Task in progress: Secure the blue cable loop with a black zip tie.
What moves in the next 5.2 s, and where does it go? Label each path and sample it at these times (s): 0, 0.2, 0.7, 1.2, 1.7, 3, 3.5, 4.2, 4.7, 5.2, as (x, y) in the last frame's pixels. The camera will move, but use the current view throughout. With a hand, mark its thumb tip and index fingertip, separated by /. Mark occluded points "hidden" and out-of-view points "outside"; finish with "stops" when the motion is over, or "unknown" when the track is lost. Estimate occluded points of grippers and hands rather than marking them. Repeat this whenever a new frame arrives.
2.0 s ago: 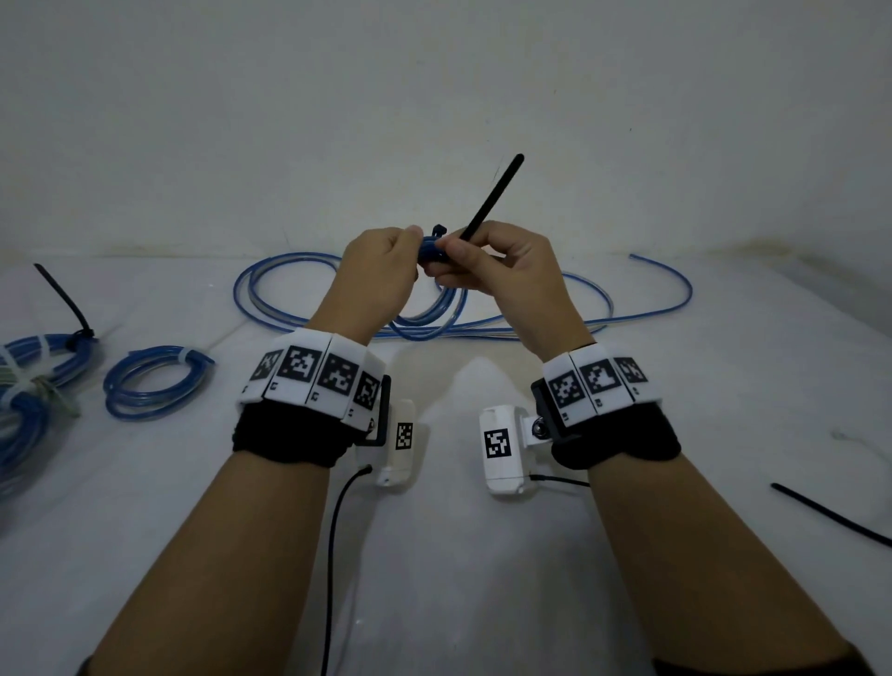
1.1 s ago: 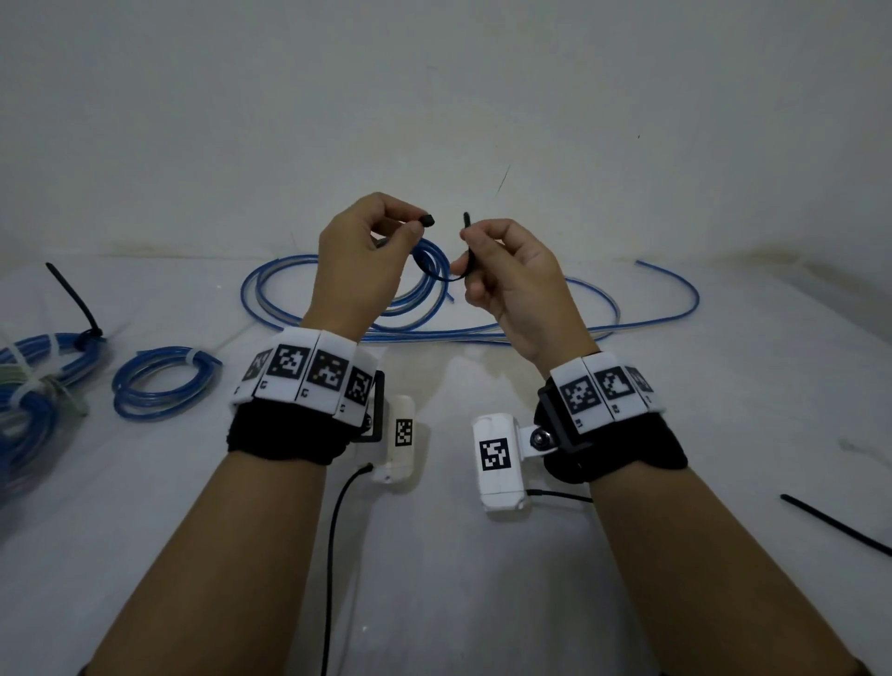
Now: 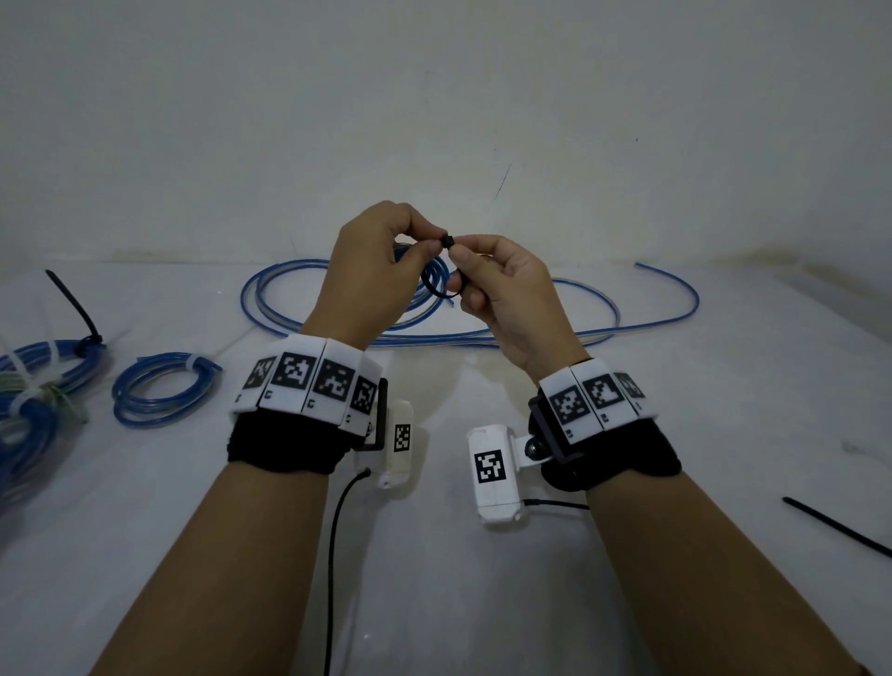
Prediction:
small blue cable coil: (418, 289) (421, 297) (428, 315) (448, 336) (455, 336) (473, 328) (409, 295) (190, 368) (164, 389) (191, 390)
black zip tie: (436, 279) (445, 273) (453, 292) (483, 284) (510, 263) (515, 256) (380, 198) (197, 279) (177, 292) (197, 280)
left hand: (432, 236)/(440, 235) (437, 240)/(443, 239) (450, 261)/(456, 263) (470, 272)/(479, 283) (481, 278)/(478, 293) (503, 278)/(500, 280) (417, 240)/(424, 238) (169, 300)/(188, 288) (158, 328)/(146, 331) (175, 315)/(153, 327)
right hand: (456, 251)/(451, 246) (458, 250)/(447, 237) (465, 257)/(467, 256) (510, 253)/(505, 262) (489, 264)/(493, 279) (506, 237)/(494, 262) (417, 223)/(421, 243) (208, 306)/(184, 321) (161, 318)/(173, 316) (185, 307)/(197, 314)

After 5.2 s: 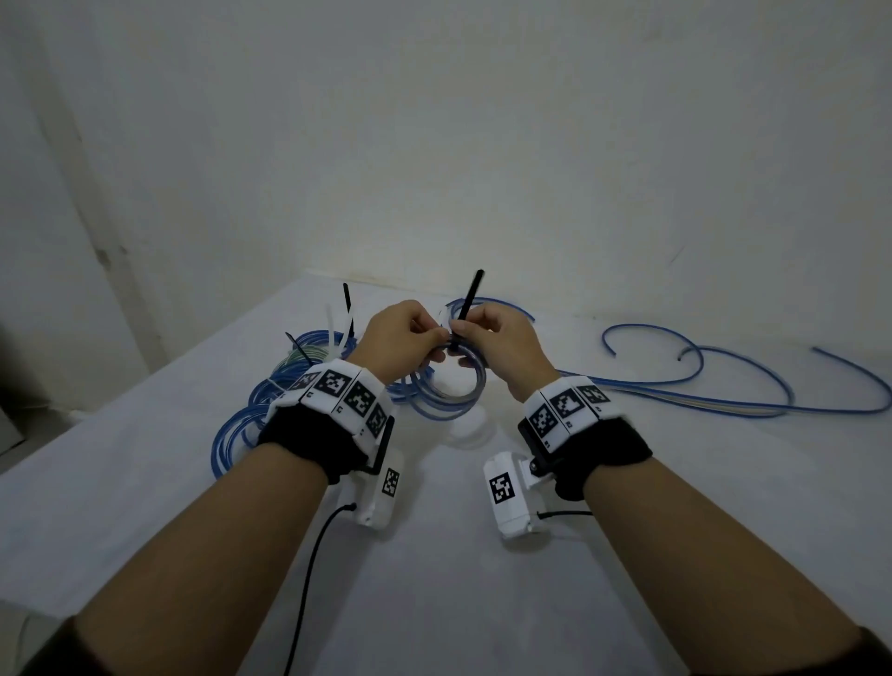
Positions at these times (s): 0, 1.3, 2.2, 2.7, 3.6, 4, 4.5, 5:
small blue cable coil: (445, 381) (525, 370) (536, 352) (544, 355) (553, 365) (548, 366) (547, 373) (554, 375)
black zip tie: (466, 305) (534, 318) (571, 307) (556, 301) (563, 306) (563, 308) (581, 293) (598, 290)
left hand: (446, 327)/(435, 333) (522, 314)/(516, 307) (482, 309)/(494, 326) (526, 308)/(537, 305) (552, 316)/(552, 319) (552, 318)/(555, 314) (560, 322)/(563, 317) (568, 326)/(573, 318)
right hand: (454, 323)/(456, 329) (539, 324)/(533, 318) (581, 314)/(560, 303) (560, 309)/(545, 313) (568, 313)/(562, 317) (568, 310)/(561, 315) (567, 309)/(572, 314) (577, 302)/(591, 309)

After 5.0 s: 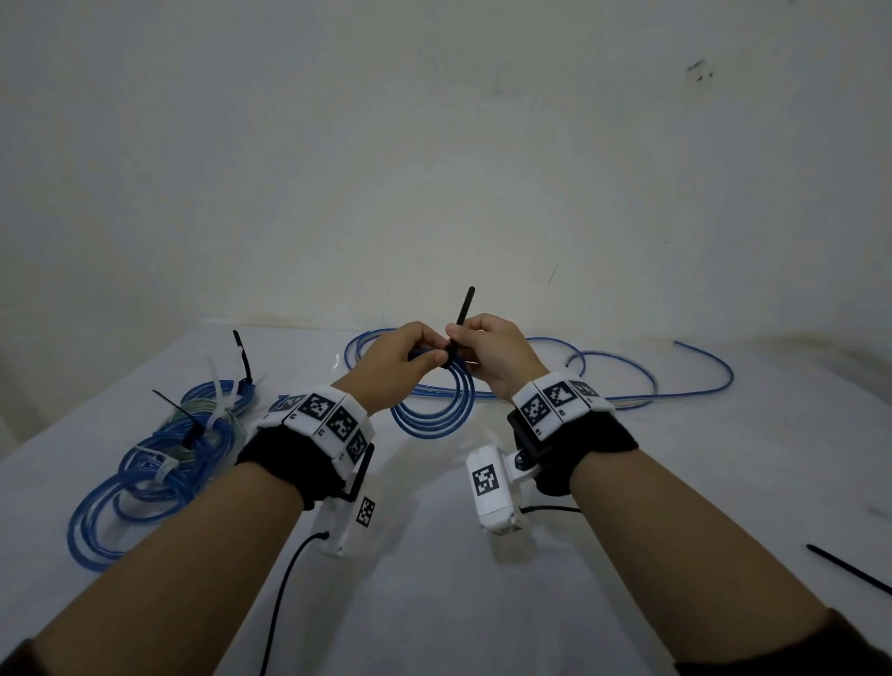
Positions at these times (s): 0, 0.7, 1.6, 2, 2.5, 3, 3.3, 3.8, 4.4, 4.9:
small blue cable coil: (433, 397) (441, 392) (437, 404) (420, 406) (417, 399) (341, 388) (304, 392) (295, 399) (291, 409) (288, 417)
black zip tie: (463, 315) (462, 315) (461, 319) (449, 329) (441, 318) (354, 341) (320, 342) (311, 348) (277, 340) (298, 361)
left hand: (441, 350)/(445, 342) (450, 343)/(449, 337) (452, 363)/(464, 350) (436, 365)/(446, 351) (426, 356)/(434, 342) (349, 346)/(345, 329) (318, 347)/(309, 334) (314, 355)/(301, 340) (301, 366)/(326, 349) (270, 377)/(279, 365)
right hand: (447, 327)/(458, 333) (450, 322)/(457, 329) (449, 334)/(461, 335) (434, 350)/(430, 356) (430, 337)/(429, 342) (369, 337)/(362, 348) (334, 341)/(319, 343) (325, 348)/(315, 351) (304, 358)/(319, 356) (321, 389)/(321, 376)

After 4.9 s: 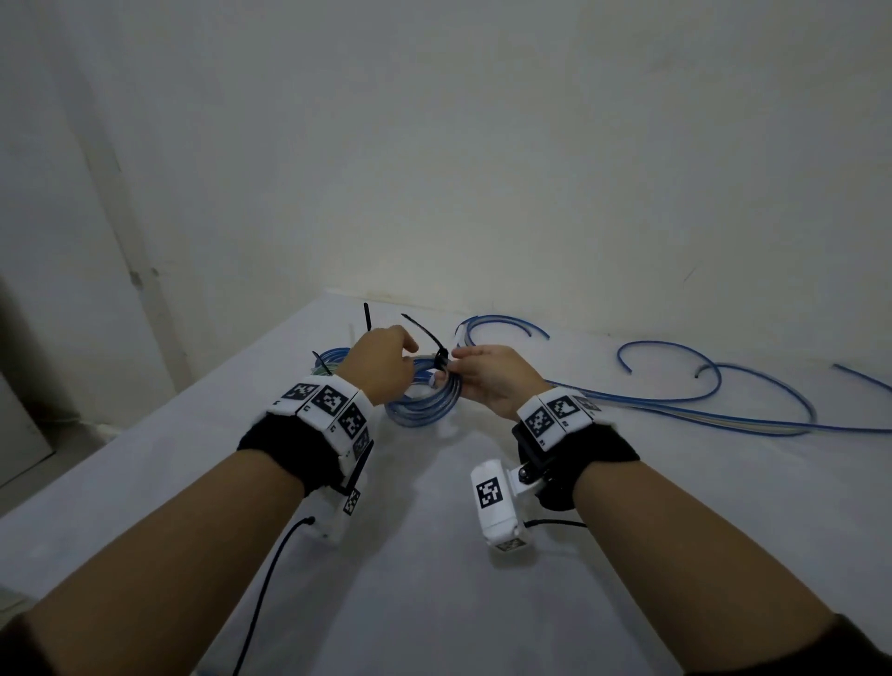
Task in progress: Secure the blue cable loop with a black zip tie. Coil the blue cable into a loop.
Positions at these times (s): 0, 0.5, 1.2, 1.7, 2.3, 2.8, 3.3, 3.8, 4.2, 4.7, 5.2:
black zip tie: (431, 339) (440, 364) (440, 364) (440, 364) hidden hidden hidden hidden hidden hidden hidden
long blue cable: (606, 397) (606, 397) (592, 389) (623, 356) (678, 263) (664, 297) (676, 283) (659, 290) (641, 302) (621, 313) (607, 338)
left hand: (405, 351)/(411, 340) (403, 316)/(418, 312) (544, 385)/(539, 373) (558, 341)/(554, 343) (514, 300)/(512, 335) (502, 277)/(513, 288) (514, 245)/(529, 266) (491, 255)/(516, 271) (507, 246)/(519, 273) (498, 245)/(514, 271) (491, 261)/(508, 291)
right hand: (451, 369)/(452, 355) (467, 376)/(458, 379) (606, 406)/(599, 399) (603, 372)/(599, 350) (683, 278)/(669, 278) (675, 332)/(649, 324) (678, 323)/(646, 299) (620, 312)/(627, 318) (616, 332)/(619, 338) (599, 341)/(605, 347) (588, 368)/(600, 374)

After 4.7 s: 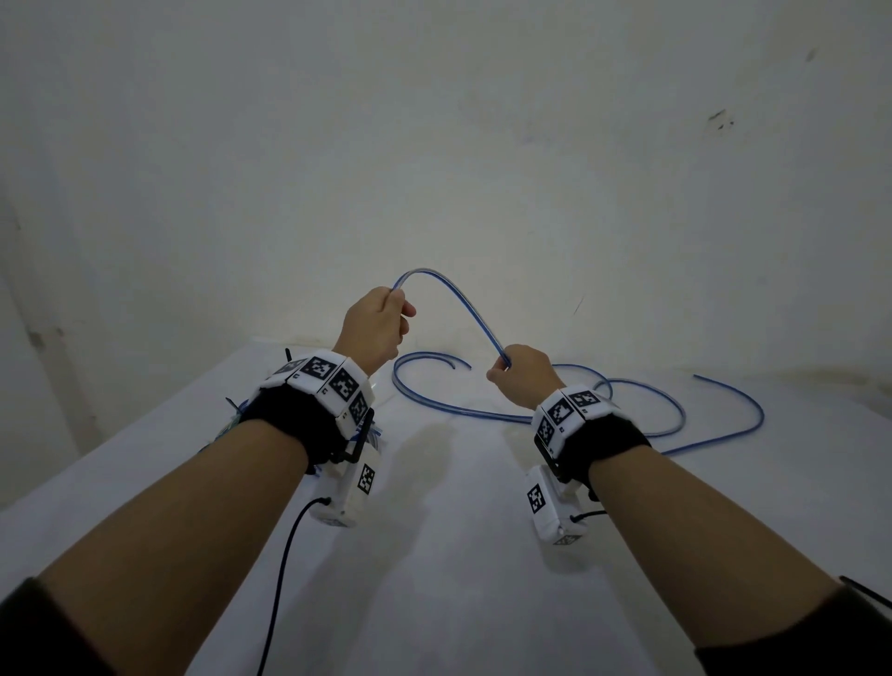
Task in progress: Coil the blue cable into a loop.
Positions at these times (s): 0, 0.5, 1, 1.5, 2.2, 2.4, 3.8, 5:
long blue cable: (495, 342) (487, 364) (493, 359) (489, 344) (471, 343) (468, 353) (428, 334) (447, 326)
left hand: (395, 290)/(410, 312) (391, 305)/(407, 329) (397, 311)/(413, 333) (394, 294)/(412, 317) (376, 291)/(392, 314) (375, 292)/(394, 312) (416, 319)/(432, 353) (391, 278)/(403, 295)
right hand: (496, 368)/(502, 372) (491, 392)/(498, 396) (500, 387)/(506, 389) (494, 368)/(498, 371) (484, 356)/(491, 358) (481, 364)/(481, 356) (434, 322)/(436, 331) (470, 344)/(463, 345)

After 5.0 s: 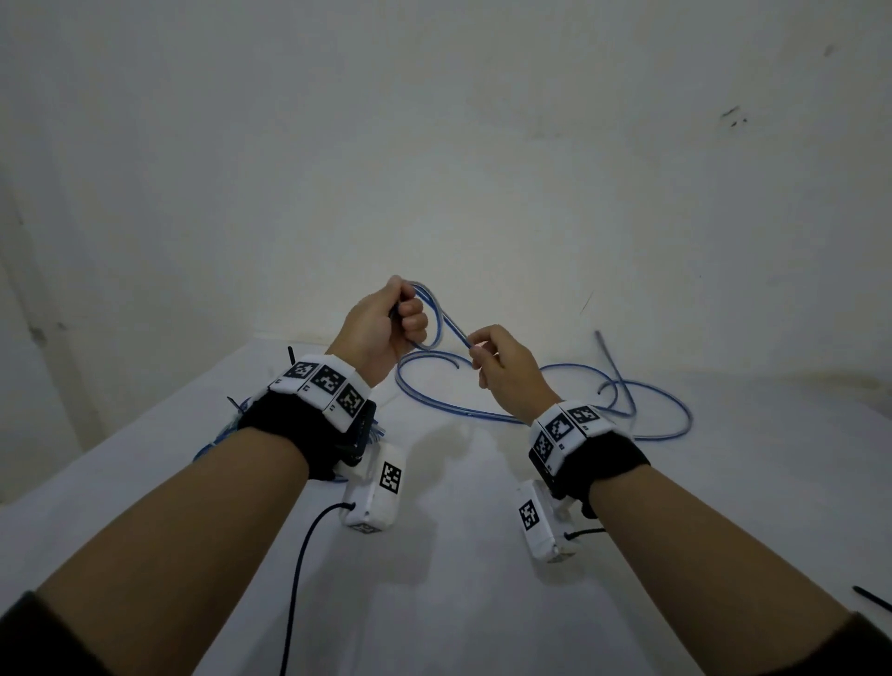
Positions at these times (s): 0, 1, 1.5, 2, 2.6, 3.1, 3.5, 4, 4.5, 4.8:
long blue cable: (453, 326) (462, 338) (443, 338) (409, 308) (396, 312) (392, 329) (426, 369) (438, 355) (435, 348) (414, 346)
left hand: (397, 276)/(409, 294) (442, 322)/(435, 370) (430, 311)/(414, 352) (373, 284)/(389, 314) (360, 275)/(376, 306) (408, 323)/(409, 345) (429, 334)/(429, 378) (414, 308)/(422, 346) (425, 299)/(440, 316) (428, 301)/(449, 316)
right hand: (476, 345)/(469, 346) (474, 331)/(470, 331) (451, 345)/(463, 344) (488, 330)/(479, 336) (466, 354)/(467, 360) (421, 385)/(412, 387) (435, 348)/(443, 350) (488, 353)/(480, 354) (463, 387)/(457, 364) (450, 398)/(438, 383)

